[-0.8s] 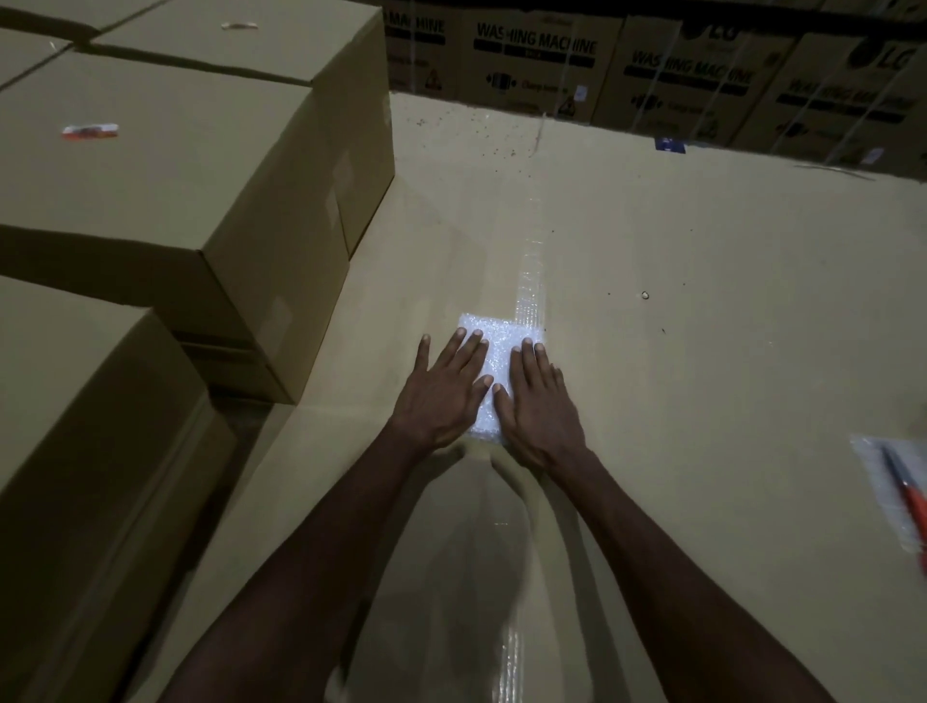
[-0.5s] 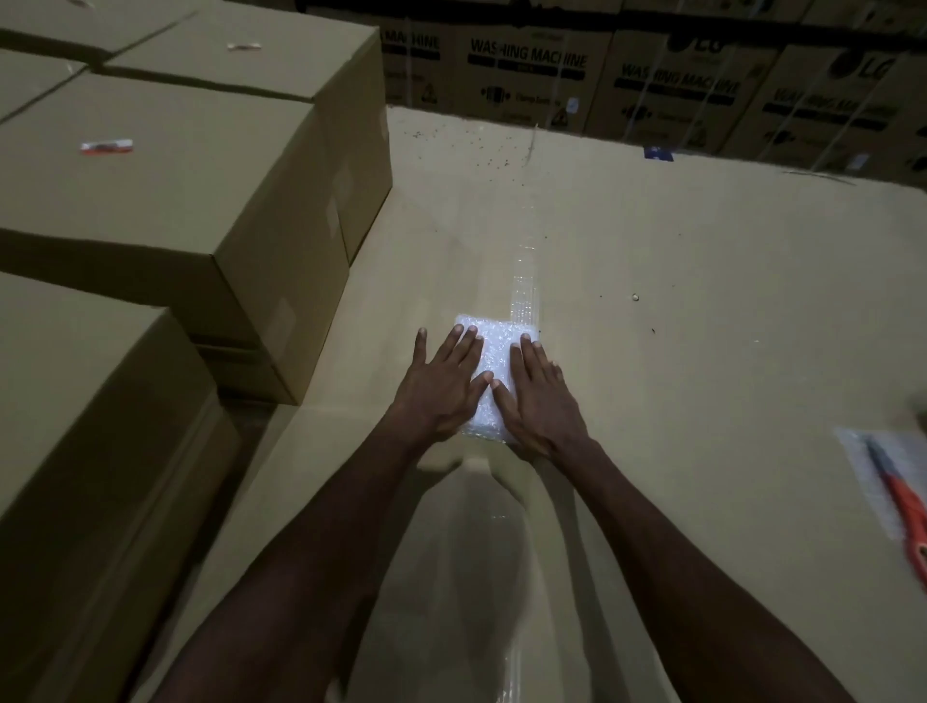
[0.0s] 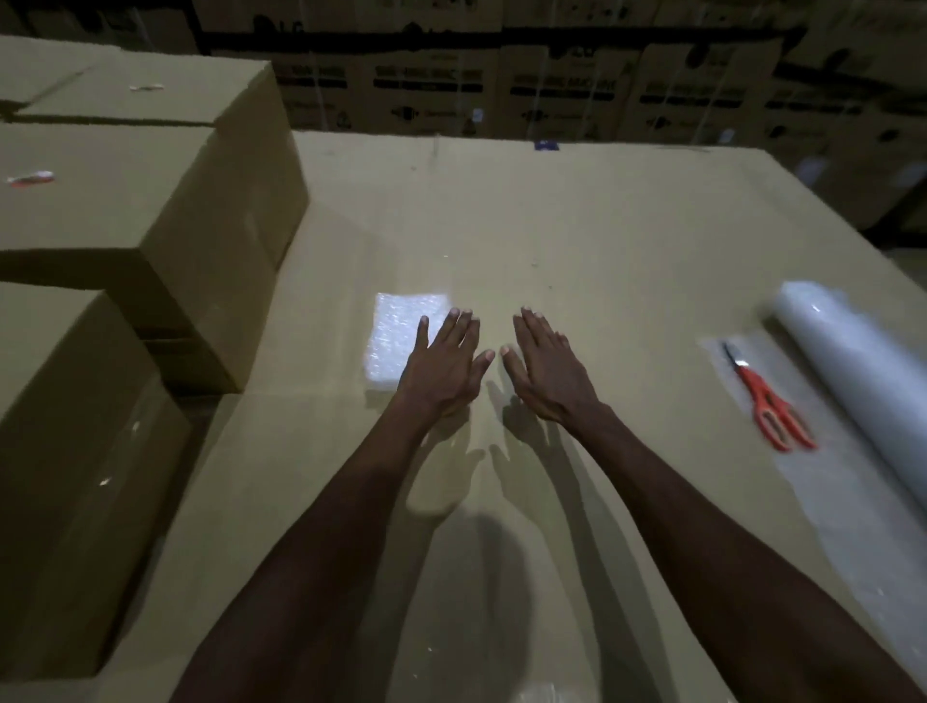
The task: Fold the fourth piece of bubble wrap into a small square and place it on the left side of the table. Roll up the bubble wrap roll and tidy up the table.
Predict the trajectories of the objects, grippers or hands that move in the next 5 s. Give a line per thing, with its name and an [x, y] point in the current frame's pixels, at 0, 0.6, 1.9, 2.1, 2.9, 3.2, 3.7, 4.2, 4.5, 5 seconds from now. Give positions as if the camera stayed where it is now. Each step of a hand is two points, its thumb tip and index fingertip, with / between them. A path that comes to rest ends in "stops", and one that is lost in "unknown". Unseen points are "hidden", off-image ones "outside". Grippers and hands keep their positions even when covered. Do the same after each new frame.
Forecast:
orange-handled scissors: [763, 397] [734, 388] [685, 430] stops
bubble wrap roll: [872, 380] [872, 380] [872, 380] [871, 434] [799, 434] [763, 435] [748, 445] [752, 405] [753, 398] [642, 321]
left hand: [489, 350]/[471, 322] [783, 435]/[739, 397] [794, 471]/[758, 420] [873, 483]/[834, 425] [846, 497]/[834, 436] [793, 493]/[790, 439] [794, 467]/[766, 466] [753, 438]/[775, 357] [762, 415]/[773, 353] [650, 348]/[623, 297]
right hand: [507, 347]/[520, 314] [779, 432]/[793, 415] [900, 439]/[926, 407] outside [895, 453]/[922, 431] [869, 429]/[875, 417] [833, 464]/[836, 430] [891, 485]/[871, 414] [879, 462]/[877, 397] [749, 346]/[721, 295]

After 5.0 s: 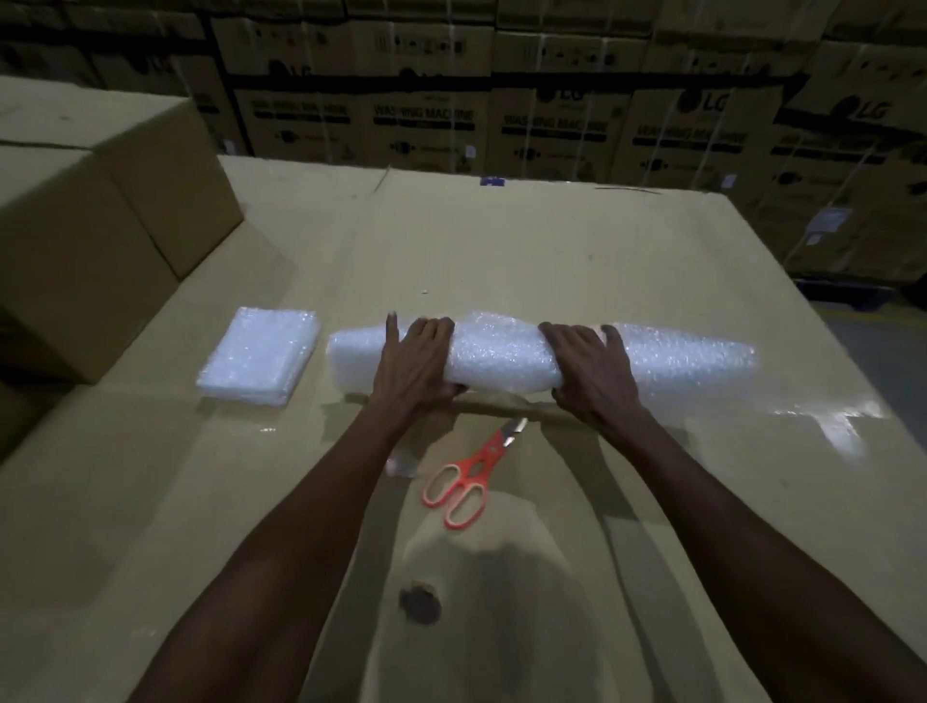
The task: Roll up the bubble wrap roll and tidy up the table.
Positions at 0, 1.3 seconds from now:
bubble wrap roll: [529, 361] [540, 335]
left hand: [467, 386]/[446, 331] [519, 340]/[519, 283]
right hand: [577, 395]/[553, 339] [549, 348]/[593, 311]

